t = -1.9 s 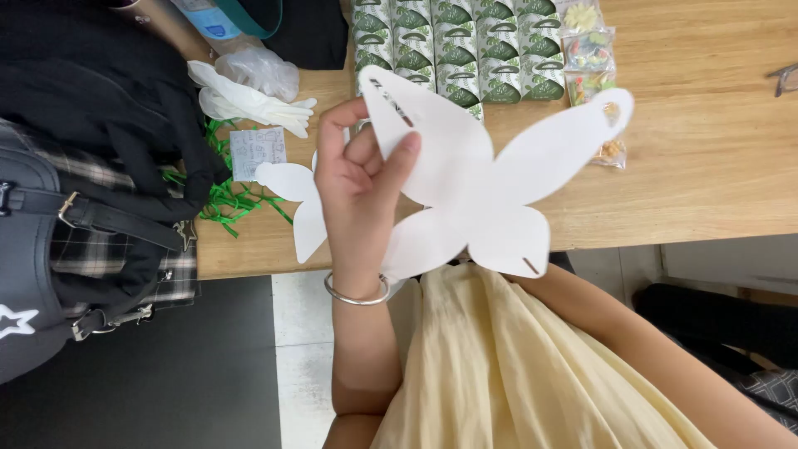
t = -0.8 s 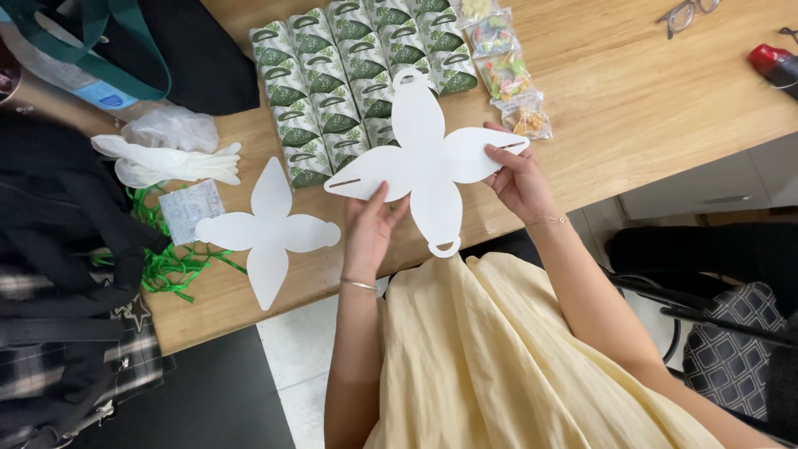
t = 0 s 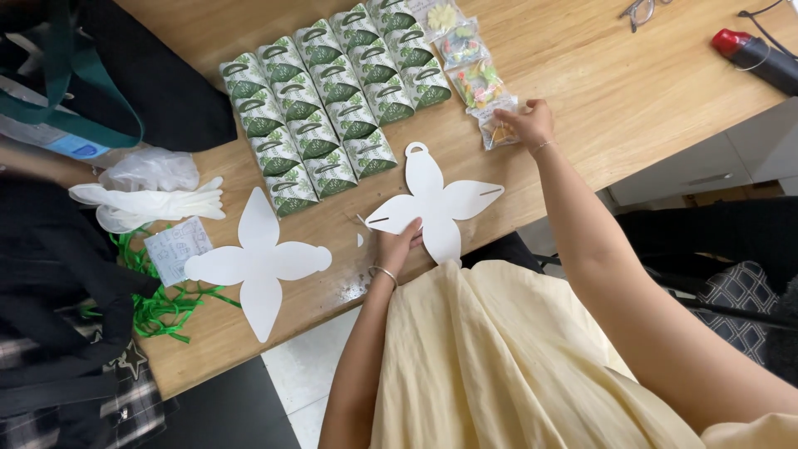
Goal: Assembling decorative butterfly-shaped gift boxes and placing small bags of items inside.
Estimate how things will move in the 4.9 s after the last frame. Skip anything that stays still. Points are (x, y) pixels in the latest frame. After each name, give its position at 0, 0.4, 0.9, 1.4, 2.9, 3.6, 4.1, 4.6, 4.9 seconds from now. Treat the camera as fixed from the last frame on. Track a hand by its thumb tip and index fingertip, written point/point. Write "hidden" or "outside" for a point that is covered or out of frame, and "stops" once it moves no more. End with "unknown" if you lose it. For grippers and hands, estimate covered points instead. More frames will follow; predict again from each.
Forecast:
white and green petal-shaped gift box with loop handles: (433, 205) (432, 205) (434, 204) (473, 191) (474, 180) stops
small clear bag of orange items: (499, 125) (489, 153) (478, 163) (462, 173) (449, 230) (467, 203) (475, 225) (493, 211) (482, 190)
left hand: (418, 220)/(417, 214) (417, 219)/(415, 214) (418, 217)/(415, 210) (434, 236)/(419, 237) (458, 251)/(440, 189) (478, 218)/(457, 188) (477, 233)/(468, 209) (484, 205)/(485, 197) (472, 182)/(462, 182)
right hand: (498, 112)/(529, 103) (482, 143)/(507, 134) (486, 149)/(493, 142) (465, 171)/(473, 151) (442, 186)/(430, 190) (488, 190)/(484, 172) (482, 199)/(473, 201) (504, 186)/(492, 182) (496, 176)/(493, 171)

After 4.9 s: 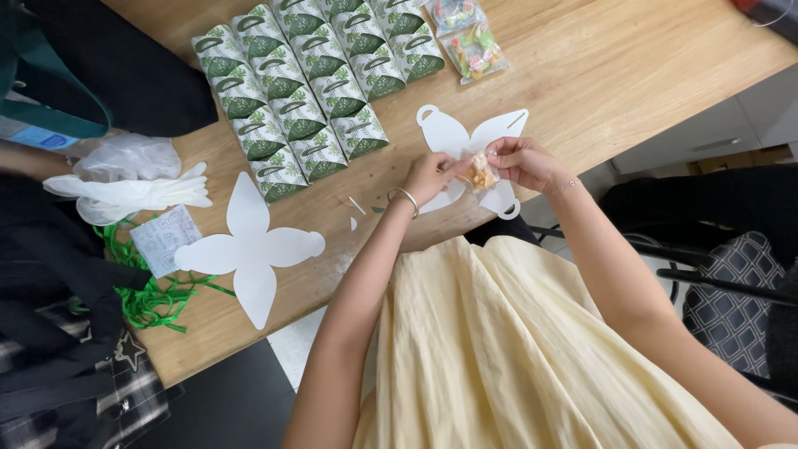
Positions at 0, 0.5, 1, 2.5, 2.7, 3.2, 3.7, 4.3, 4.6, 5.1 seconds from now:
white and green petal-shaped gift box with loop handles: (468, 160) (464, 154) (470, 154) (461, 179) (462, 179) (446, 177) (438, 176) (442, 174) (454, 175) (471, 178)
small clear bag of orange items: (478, 172) (473, 163) (477, 165) (456, 175) (456, 171) (441, 168) (430, 167) (441, 152) (450, 169) (468, 168)
left hand: (467, 164)/(456, 164) (454, 138)/(420, 111) (457, 148)/(420, 117) (470, 186)/(423, 152) (468, 183)/(422, 150) (456, 181)/(409, 157) (443, 178)/(405, 146) (447, 191)/(429, 154) (449, 185)/(432, 151) (457, 186)/(445, 152)
right hand: (491, 157)/(488, 152) (488, 149)/(486, 142) (490, 152)/(495, 141) (487, 172)/(493, 144) (507, 198)/(521, 179) (498, 182)/(493, 169) (468, 166)/(476, 153) (449, 163)/(454, 151) (456, 162)/(462, 152) (500, 186)/(514, 174)

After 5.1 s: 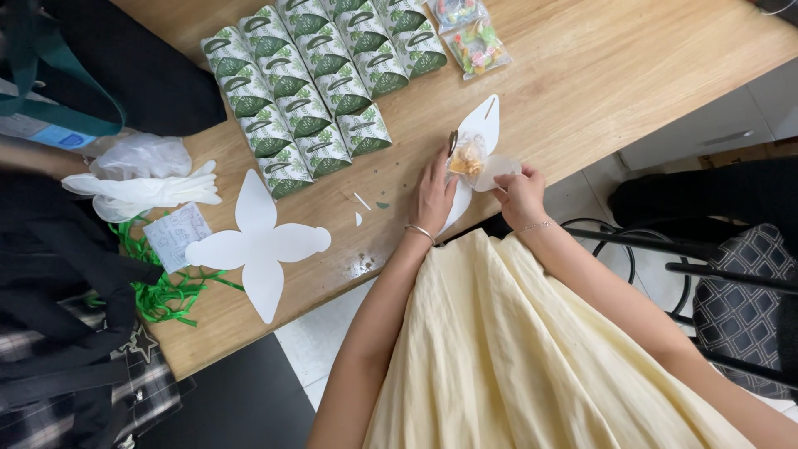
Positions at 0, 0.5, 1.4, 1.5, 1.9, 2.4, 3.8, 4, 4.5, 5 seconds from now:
white and green petal-shaped gift box with loop handles: (470, 167) (464, 150) (461, 148) (461, 147) (462, 146) (454, 158) (423, 177) stops
small clear bag of orange items: (468, 158) (469, 146) (463, 130) (462, 129) (460, 128) (440, 148) (406, 172) (404, 172) hidden hidden
left hand: (457, 176)/(444, 142) (454, 171)/(456, 148) (446, 176)/(452, 151) (446, 176)/(453, 151) (450, 180)/(459, 152) (424, 157)/(403, 140) (403, 186)/(390, 173) (402, 182)/(390, 163) (416, 184)/(398, 154) (420, 178)/(407, 152)
right hand: (499, 177)/(514, 165) (480, 150)/(482, 146) (465, 147)/(466, 141) (466, 145)/(466, 139) (466, 141)/(470, 138) (475, 156)/(474, 149) (428, 175)/(424, 166) (422, 168)/(419, 158) stops

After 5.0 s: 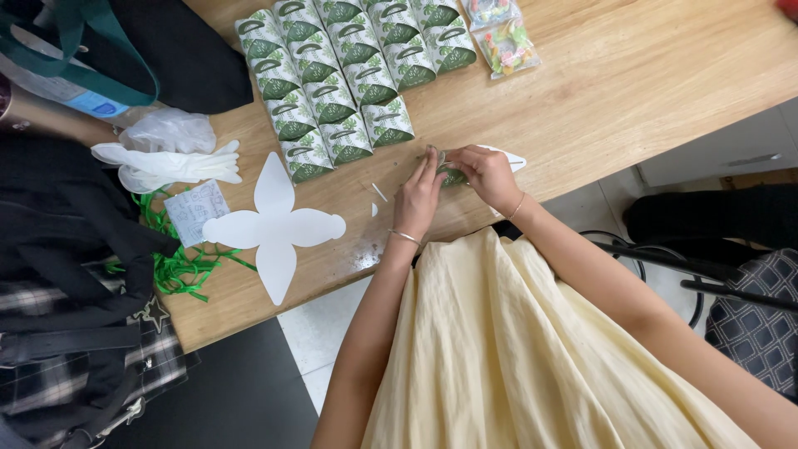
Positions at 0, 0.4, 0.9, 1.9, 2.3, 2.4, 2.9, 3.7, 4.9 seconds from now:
left hand: (444, 174)/(433, 147) (447, 175)/(438, 150) (443, 170)/(440, 157) (445, 163)/(442, 160) (451, 165)/(442, 160) (451, 166)/(442, 160) (453, 164)/(442, 154) (453, 165)/(447, 158) (447, 153)/(444, 146)
right hand: (453, 164)/(449, 157) (458, 160)/(454, 151) (458, 166)/(452, 158) (461, 158)/(456, 153) (464, 157)/(458, 151) (463, 159)/(456, 152) (466, 155)/(459, 152) stops

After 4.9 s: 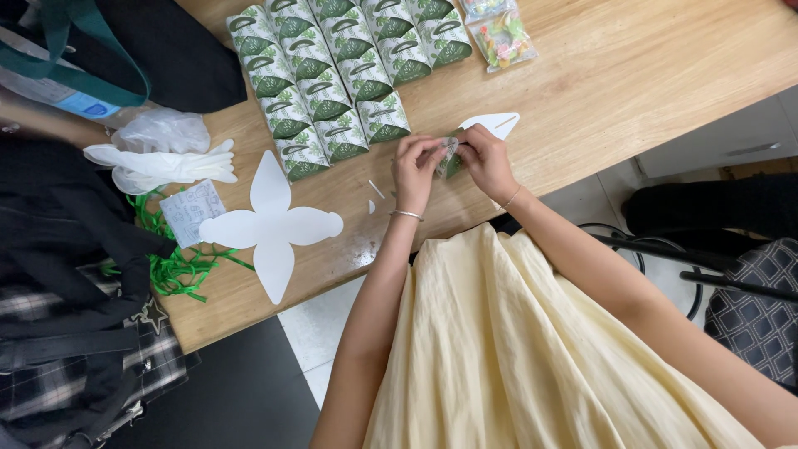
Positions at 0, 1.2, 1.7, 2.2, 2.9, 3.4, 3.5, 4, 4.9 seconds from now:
left hand: (443, 148)/(440, 141) (451, 144)/(445, 144) (450, 144)/(447, 143) (458, 154)/(447, 139) (446, 154)/(438, 126) (449, 165)/(442, 126) (448, 169)/(443, 126) (449, 168)/(448, 122) (444, 153)/(436, 121)
right hand: (458, 146)/(457, 141) (475, 139)/(472, 130) (466, 141)/(468, 129) (471, 140)/(467, 131) (461, 154)/(455, 138) (455, 161)/(458, 143) (455, 160)/(457, 145) (455, 153)/(455, 145) (453, 149)/(452, 143)

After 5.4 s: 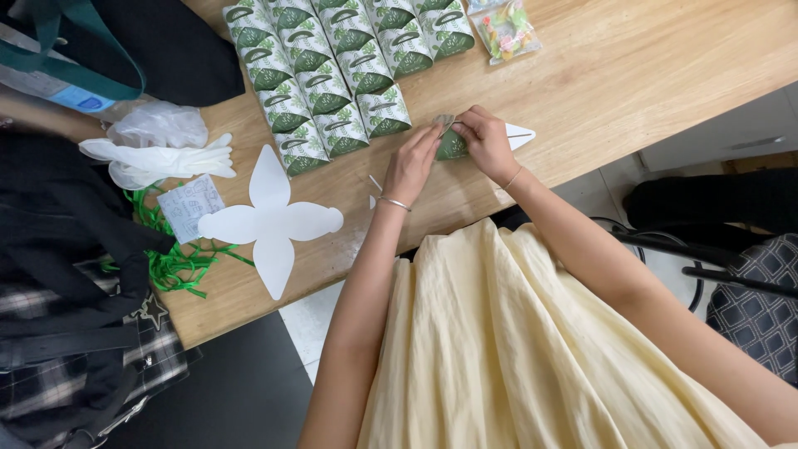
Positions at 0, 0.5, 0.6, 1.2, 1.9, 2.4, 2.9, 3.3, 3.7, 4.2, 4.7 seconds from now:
white and green petal-shaped gift box with loop handles: (451, 138) (449, 136) (449, 136) (449, 140) (463, 136) (467, 129) stops
left hand: (439, 141)/(441, 122) (436, 140)/(439, 122) (435, 139)/(439, 121) (440, 129)/(438, 124) (454, 133)/(450, 129) (460, 132)/(455, 128) (462, 133)/(458, 129) (457, 134)/(457, 128) (455, 135)/(457, 126) (470, 127)/(464, 123) (469, 125)/(461, 121)
right hand: (456, 126)/(455, 123) (452, 125)/(455, 125) (452, 123)/(452, 122) (457, 131)/(453, 128) (469, 128)/(465, 125) (472, 124)/(477, 123) (474, 122)/(479, 123) (478, 119)/(482, 123) (476, 118)/(479, 122) (476, 118)/(476, 123) (483, 113)/(482, 120)

